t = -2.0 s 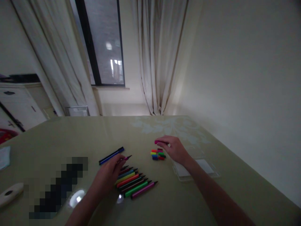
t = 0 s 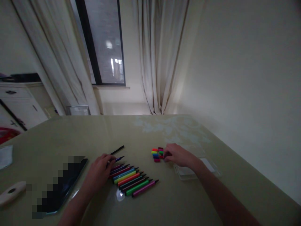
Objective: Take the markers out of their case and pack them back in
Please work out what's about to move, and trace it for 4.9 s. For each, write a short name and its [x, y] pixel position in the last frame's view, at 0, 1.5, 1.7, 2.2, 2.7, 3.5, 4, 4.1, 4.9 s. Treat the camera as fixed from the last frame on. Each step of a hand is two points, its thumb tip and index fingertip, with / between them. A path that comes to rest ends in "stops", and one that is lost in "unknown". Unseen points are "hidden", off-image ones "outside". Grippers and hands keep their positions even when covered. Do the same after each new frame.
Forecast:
black marker: [116, 151] [113, 158] [117, 161] [109, 163] stops
black marker cap: [122, 147] [167, 135] [162, 139] [155, 147] stops
left hand: [115, 160]/[117, 161] [110, 157]/[113, 157] [110, 159]/[113, 160] [110, 161]/[115, 159] [142, 172]/[139, 158] [147, 180]/[132, 160] [144, 170]/[133, 152] [144, 171]/[134, 152] [144, 173]/[143, 171]
right hand: [167, 159]/[165, 159] [165, 135]/[164, 136] [161, 140]/[158, 140] [156, 147]/[153, 149] [170, 144]/[167, 142] [176, 159]/[173, 154] [173, 158]/[171, 154] [174, 158]/[172, 154] [163, 159]/[159, 152]

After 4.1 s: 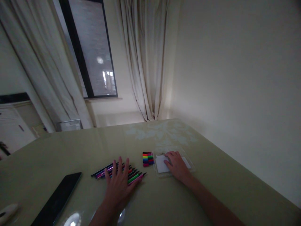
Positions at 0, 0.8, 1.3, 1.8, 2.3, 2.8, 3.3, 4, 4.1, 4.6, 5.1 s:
magenta marker: [136, 180] [136, 180] [136, 180] [132, 168] [132, 168] [135, 167] [152, 202] [151, 205] stops
pink marker: [105, 175] [105, 175] [105, 175] [105, 175] [105, 175] [105, 175] [105, 175] [105, 175] [105, 175] [106, 166] [122, 160]
pink marker cap: [146, 166] [146, 166] [146, 166] [146, 166] [146, 166] [146, 166] [146, 166] [145, 167] [145, 167] [141, 162] [140, 154]
magenta marker cap: hidden hidden hidden [146, 156] [145, 160] [143, 164] [163, 196] hidden hidden hidden hidden
left hand: [139, 177]/[128, 160] [139, 179]/[137, 177] [140, 178]/[136, 180] [136, 171]/[136, 171] [135, 171]/[136, 170] [137, 173]/[139, 174] [155, 205]/[155, 209] [103, 171]/[106, 172] [104, 171]/[107, 174] [103, 173]/[106, 176] [124, 167]/[128, 165]
right hand: [166, 160]/[164, 157] [156, 162]/[152, 157] [155, 152]/[155, 153] [147, 157]/[146, 156] [144, 162]/[143, 161] [142, 168]/[141, 168] [150, 163]/[149, 163] [147, 168]/[148, 169] [147, 169]/[148, 169] [146, 165]/[144, 165] [144, 158]/[143, 158]

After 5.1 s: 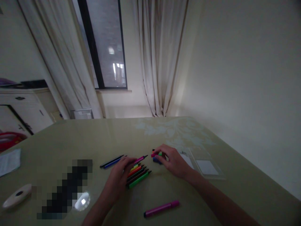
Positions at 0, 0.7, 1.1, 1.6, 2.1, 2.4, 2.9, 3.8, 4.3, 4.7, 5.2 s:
pink marker: [136, 161] [142, 165] [143, 166] [154, 191] [155, 202] stops
dark purple marker: [122, 165] [122, 165] [122, 165] [122, 165] [122, 165] [122, 165] [127, 161] [144, 167] [157, 195] [154, 195] [154, 195]
pink marker cap: [154, 154] [150, 162] [151, 162] [167, 190] hidden hidden hidden hidden hidden hidden hidden
dark purple marker cap: [156, 161] [156, 161] [156, 161] [156, 161] [155, 163] [153, 160] [152, 157] [151, 166] [167, 194] hidden hidden
left hand: [133, 163]/[137, 161] [141, 167]/[143, 165] [143, 169]/[144, 168] [157, 192]/[159, 191] [149, 180]/[150, 182] [121, 163]/[124, 163] [125, 163]/[128, 162] [143, 169]/[144, 171] [155, 195]/[155, 194] [121, 161]/[122, 162] [140, 181]/[139, 180]
right hand: [155, 157]/[153, 156] [152, 162]/[150, 161] [151, 162]/[151, 163] [158, 152]/[158, 156] [158, 163]/[156, 163] [156, 162]/[155, 161] [153, 160]/[151, 158] [151, 166]/[150, 165] [163, 154]/[160, 155] [166, 152]/[164, 155] [166, 155]/[165, 154]

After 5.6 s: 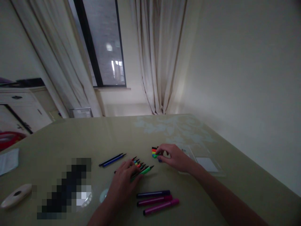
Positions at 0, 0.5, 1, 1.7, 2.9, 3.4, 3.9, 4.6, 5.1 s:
bright green marker: [144, 172] [144, 166] [151, 171] [154, 197] stops
light blue marker: [128, 168] [128, 168] [128, 168] [128, 168] [142, 165] [151, 175] [152, 192] stops
neon yellow marker: [127, 170] [127, 170] [127, 170] [127, 170] hidden hidden hidden [137, 165] [143, 167]
bright green marker cap: [156, 156] [152, 162] [158, 165] hidden hidden hidden hidden hidden hidden
light blue marker cap: hidden hidden hidden [155, 159] [148, 161] [161, 170] hidden hidden hidden
neon yellow marker cap: [154, 153] [154, 153] [154, 153] [154, 153] [154, 153] [154, 153] [155, 158] [151, 158] [148, 165]
left hand: [141, 174]/[140, 175] [142, 168]/[142, 168] [147, 175]/[147, 176] [146, 178]/[146, 179] [137, 167]/[140, 166] [148, 177]/[149, 177] [139, 171]/[139, 174] [134, 166]/[136, 167] [141, 168]/[143, 170]
right hand: [158, 158]/[156, 156] [154, 161]/[152, 160] [154, 153]/[154, 157] [157, 160]/[156, 159] [150, 161]/[149, 160] [158, 147]/[156, 150] [156, 159]/[155, 157] [150, 159]/[150, 158] [148, 163]/[148, 164]

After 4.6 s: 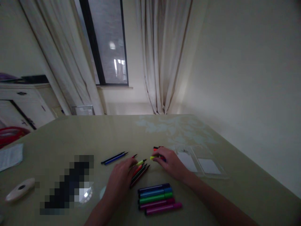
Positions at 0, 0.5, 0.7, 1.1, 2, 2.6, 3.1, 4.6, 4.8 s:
black marker: [113, 158] [113, 158] [113, 158] [113, 158] [113, 158] [113, 158] [113, 158] [139, 158] [139, 158]
neon yellow marker: [139, 164] [145, 166] [146, 167] [159, 186] [156, 190] stops
orange marker: [137, 170] [137, 170] [137, 170] [137, 170] [140, 165] [145, 165] [151, 187] [148, 179] [148, 179]
black marker cap: [156, 148] [156, 148] [156, 148] [156, 148] [156, 148] [156, 148] [155, 147] [152, 153] [153, 153]
neon yellow marker cap: [152, 158] [150, 164] [151, 164] [165, 180] hidden hidden hidden hidden hidden
orange marker cap: [155, 150] [155, 150] [155, 150] [155, 150] [152, 157] [152, 161] [159, 181] hidden hidden
left hand: [136, 165]/[138, 166] [142, 167]/[144, 169] [144, 167]/[145, 170] [154, 185]/[153, 185] [138, 165]/[139, 167] [143, 167]/[144, 170] [147, 177]/[147, 180] [134, 160]/[137, 158] [135, 160]/[139, 157]
right hand: [152, 158]/[152, 158] [150, 162]/[150, 163] [151, 163]/[151, 164] [158, 157]/[155, 150] [153, 157]/[153, 157] [153, 159]/[152, 161] [158, 154]/[154, 149] [152, 154]/[150, 154] [153, 153]/[151, 152]

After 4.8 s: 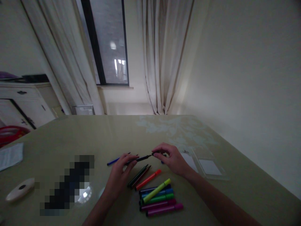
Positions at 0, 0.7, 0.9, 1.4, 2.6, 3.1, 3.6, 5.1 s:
dark blue marker: [114, 161] [114, 161] [114, 161] [114, 161] [114, 161] [114, 161] [114, 161] [139, 161]
black marker: [140, 159] [147, 166] [150, 171] [159, 182] [162, 187] [154, 178] [153, 187] [153, 187]
black marker cap: [154, 153] [153, 159] [157, 164] hidden hidden hidden hidden hidden
left hand: [136, 160]/[139, 158] [145, 165]/[148, 163] [149, 168]/[152, 166] [155, 178]/[158, 174] unknown
right hand: [153, 154]/[152, 153] [155, 160]/[155, 157] [158, 164]/[158, 161] [160, 177]/[159, 174] [158, 186]/[164, 190] [167, 165]/[162, 161] [170, 167]/[164, 164] [166, 167]/[163, 165]

